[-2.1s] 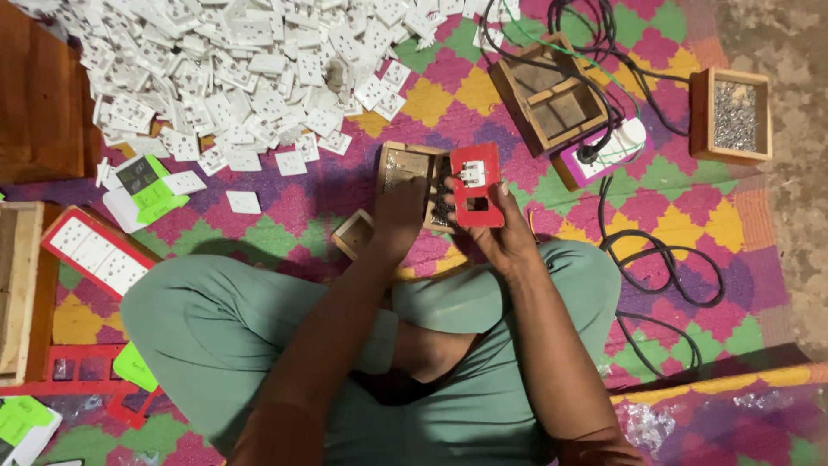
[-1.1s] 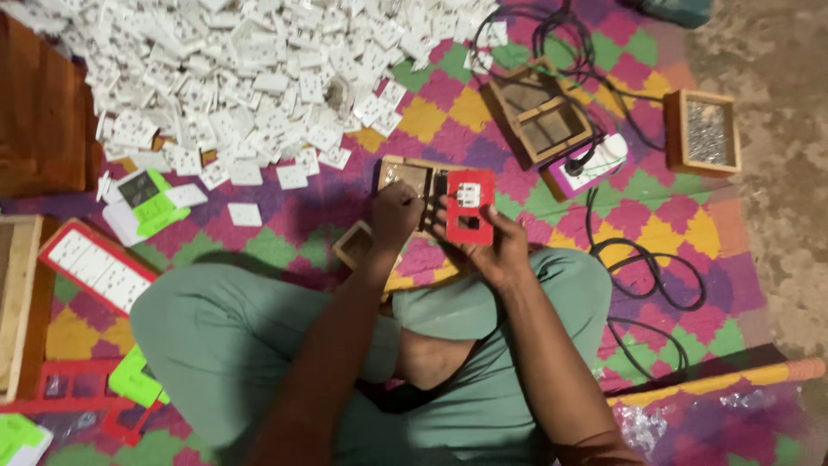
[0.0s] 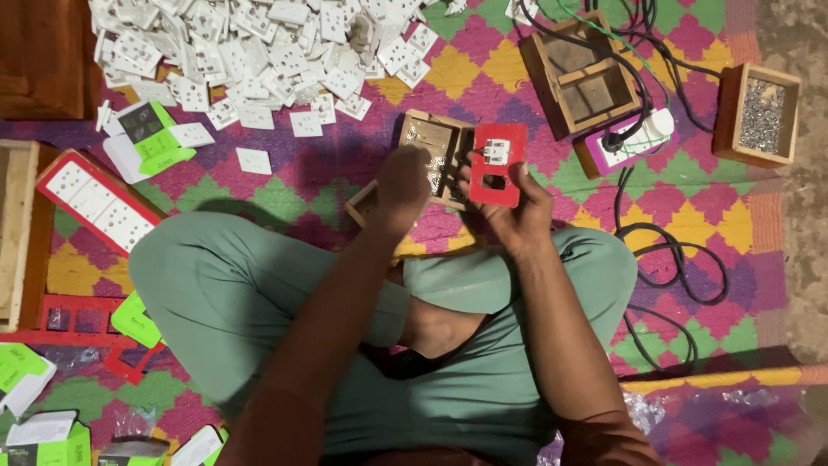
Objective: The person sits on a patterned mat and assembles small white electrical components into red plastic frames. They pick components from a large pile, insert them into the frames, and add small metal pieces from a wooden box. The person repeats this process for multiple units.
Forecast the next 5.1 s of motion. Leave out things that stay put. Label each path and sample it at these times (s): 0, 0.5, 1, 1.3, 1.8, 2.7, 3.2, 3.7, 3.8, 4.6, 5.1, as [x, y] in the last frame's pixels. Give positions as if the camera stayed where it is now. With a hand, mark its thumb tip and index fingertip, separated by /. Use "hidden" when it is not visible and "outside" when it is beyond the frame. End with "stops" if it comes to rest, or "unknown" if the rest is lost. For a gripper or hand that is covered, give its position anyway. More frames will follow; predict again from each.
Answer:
red plastic frame with white socket: [497, 164] [494, 171] [485, 172] [483, 169] [490, 185] [494, 180] [499, 184] [497, 176] [494, 180] [493, 171] [475, 174]
left hand: [422, 165]/[427, 160] [438, 169]/[439, 165] [454, 152]/[454, 153] [462, 153]/[460, 155] [467, 164]/[468, 166] [479, 168]/[476, 160] [473, 169]/[473, 161] [457, 139]/[445, 101] [466, 156]/[458, 112] [416, 174]/[420, 170] [420, 164]/[421, 164]
right hand: [525, 163]/[486, 147] [526, 174]/[484, 149] [516, 170]/[478, 153] [513, 174]/[478, 159] [516, 187]/[484, 170] [525, 181]/[490, 167] [537, 177]/[496, 163] [538, 164]/[482, 157] [534, 165]/[484, 158] [510, 164]/[500, 150] [492, 170]/[486, 163]

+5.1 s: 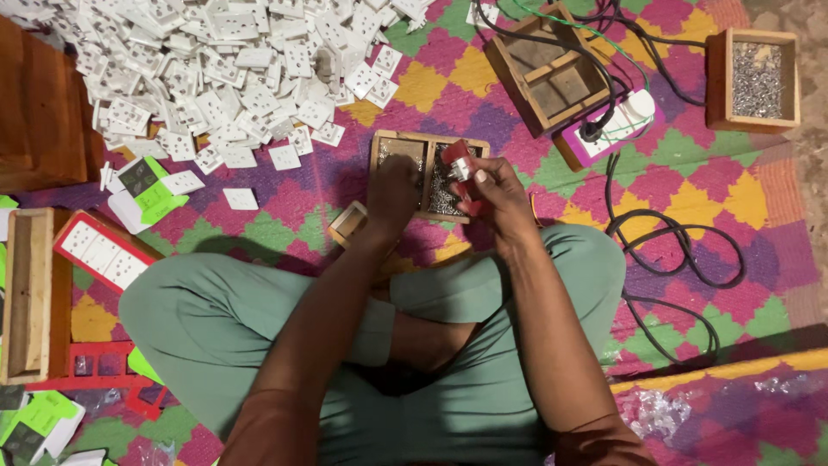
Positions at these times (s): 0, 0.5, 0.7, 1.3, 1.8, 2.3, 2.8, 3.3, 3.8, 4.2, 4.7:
red plastic frame with white socket: [463, 177] [456, 183] [455, 185] [453, 184] [456, 181] [458, 190] [458, 183] [453, 177] [496, 153] [461, 175] [465, 181]
left hand: [413, 174]/[413, 174] [443, 173]/[443, 168] [441, 173]/[440, 168] [441, 175]/[439, 167] [442, 178]/[446, 170] [449, 177]/[451, 169] [450, 175]/[458, 167] [448, 185]/[453, 173] [416, 182]/[419, 175] [322, 170]/[315, 167] [179, 170]/[172, 169]
right hand: [479, 172]/[473, 165] [470, 175]/[460, 168] [466, 177]/[457, 170] [465, 178]/[458, 171] [469, 173]/[463, 167] [467, 176]/[462, 173] [468, 172]/[461, 171] [472, 169]/[465, 164] [500, 162]/[506, 152] [453, 198]/[481, 156] [453, 205]/[473, 169]

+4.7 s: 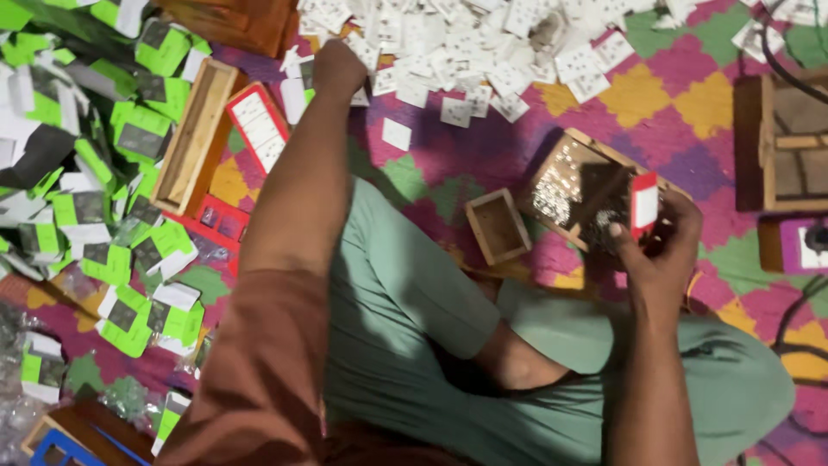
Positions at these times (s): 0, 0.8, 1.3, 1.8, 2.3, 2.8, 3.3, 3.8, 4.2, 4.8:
red plastic frame with white socket: [644, 210] [635, 210] [609, 205] [630, 188] [627, 194] [651, 215] [631, 204] [614, 200] [663, 203] [708, 196]
small white switch: hidden hidden outside [593, 201] [612, 222] [659, 229] [650, 228] [628, 220] [683, 221] [726, 215]
left hand: [353, 62]/[347, 59] [296, 49]/[284, 40] outside [587, 215]/[596, 188] [606, 225]/[617, 199] [650, 232]/[672, 190] [624, 228]/[599, 144] [595, 208]/[593, 172] [611, 202]/[612, 176] [620, 202]/[634, 196]
right hand: [613, 228]/[661, 201] [606, 231]/[649, 202] [580, 229]/[643, 185] [594, 216]/[709, 183] [591, 220]/[701, 195] [588, 222]/[738, 234] [591, 231]/[737, 236] [631, 229]/[691, 191] [673, 220]/[700, 201] [724, 207]/[756, 193]

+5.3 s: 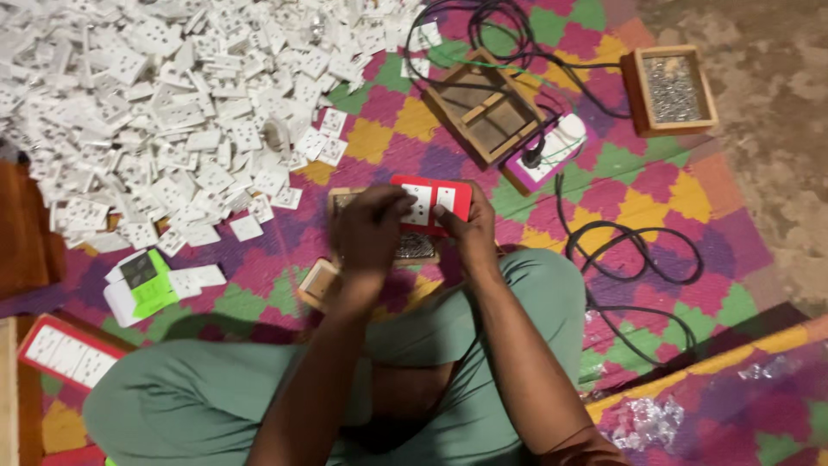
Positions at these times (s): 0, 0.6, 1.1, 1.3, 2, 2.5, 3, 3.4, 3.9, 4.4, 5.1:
red plastic frame with white socket: [431, 206] [438, 209] [439, 215] [436, 212] [468, 178] [468, 179] [471, 180] [474, 175] [474, 175] [472, 174] [450, 178]
small white switch: [444, 205] [440, 204] [432, 215] [434, 214] [487, 187] [486, 188] [488, 189] [492, 187] [492, 187] [489, 187] [469, 185]
left hand: [402, 201]/[401, 192] [425, 202]/[429, 194] [424, 204]/[422, 192] [420, 200]/[411, 175] [412, 245]/[418, 234] [411, 225]/[410, 220] [442, 229]/[446, 225] [471, 215]/[468, 208] [474, 209]/[470, 203] [471, 206]/[466, 207] [452, 199]/[437, 186]
right hand: [435, 205]/[445, 190] [431, 212]/[435, 194] [424, 225]/[423, 203] [435, 222]/[435, 196] [482, 187]/[490, 176] [481, 185]/[487, 173] [484, 186]/[488, 178] [486, 187]/[495, 177] [486, 187]/[492, 181] [484, 191]/[491, 183] [465, 192]/[473, 168]

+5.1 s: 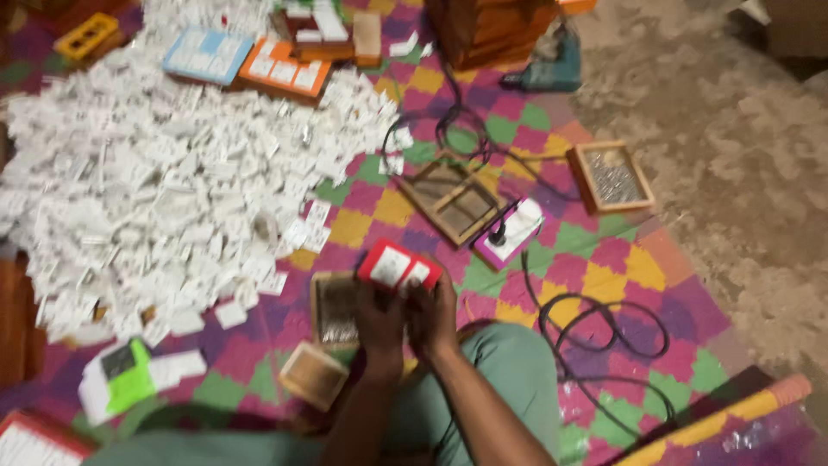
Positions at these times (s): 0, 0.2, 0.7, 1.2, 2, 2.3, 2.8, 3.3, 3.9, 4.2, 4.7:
red plastic frame with white socket: [399, 269] [370, 278] [370, 291] [387, 290] [396, 279] [395, 279] [389, 283] [376, 289] [375, 291] [378, 292] [391, 294]
small white switch: [417, 274] [385, 286] [378, 305] [383, 301] [391, 295] [390, 296] [385, 299] [373, 308] [373, 311] [376, 311] hidden
left hand: [402, 288]/[388, 277] [375, 301]/[363, 290] [367, 302]/[358, 304] [382, 301]/[374, 301] [359, 316]/[357, 309] [358, 316]/[360, 310] [352, 303]/[351, 302] [360, 302]/[359, 300] [361, 303]/[358, 300] [361, 304]/[362, 303] [367, 301]/[369, 291]
right hand: [412, 281]/[419, 259] [386, 303]/[408, 262] [375, 322]/[386, 288] [388, 311]/[391, 300] [407, 305]/[383, 282] [406, 307]/[383, 283] [398, 311]/[381, 286] [384, 331]/[369, 298] [384, 332]/[373, 301] [386, 331]/[375, 299] [388, 324]/[386, 289]

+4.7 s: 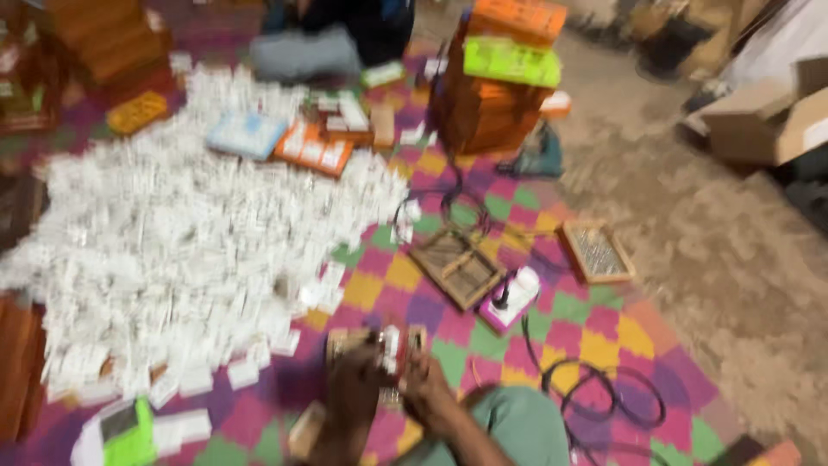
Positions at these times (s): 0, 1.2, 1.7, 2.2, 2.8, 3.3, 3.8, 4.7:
red plastic frame with white socket: [399, 352] [403, 342] [396, 344] [383, 340] [406, 335] [400, 360] [383, 352] [377, 351]
left hand: [374, 360]/[376, 350] [350, 342]/[320, 329] [331, 344]/[313, 333] [376, 360]/[337, 335] [376, 372]/[368, 363] [383, 384]/[383, 386] [367, 372]/[366, 368] [381, 367]/[378, 362]
right hand: [396, 381]/[393, 348] [426, 372]/[397, 349] [424, 369]/[391, 349] [413, 357]/[386, 351] [425, 360]/[407, 339] [417, 370]/[418, 362] [410, 356]/[411, 356] [403, 356]/[404, 360]

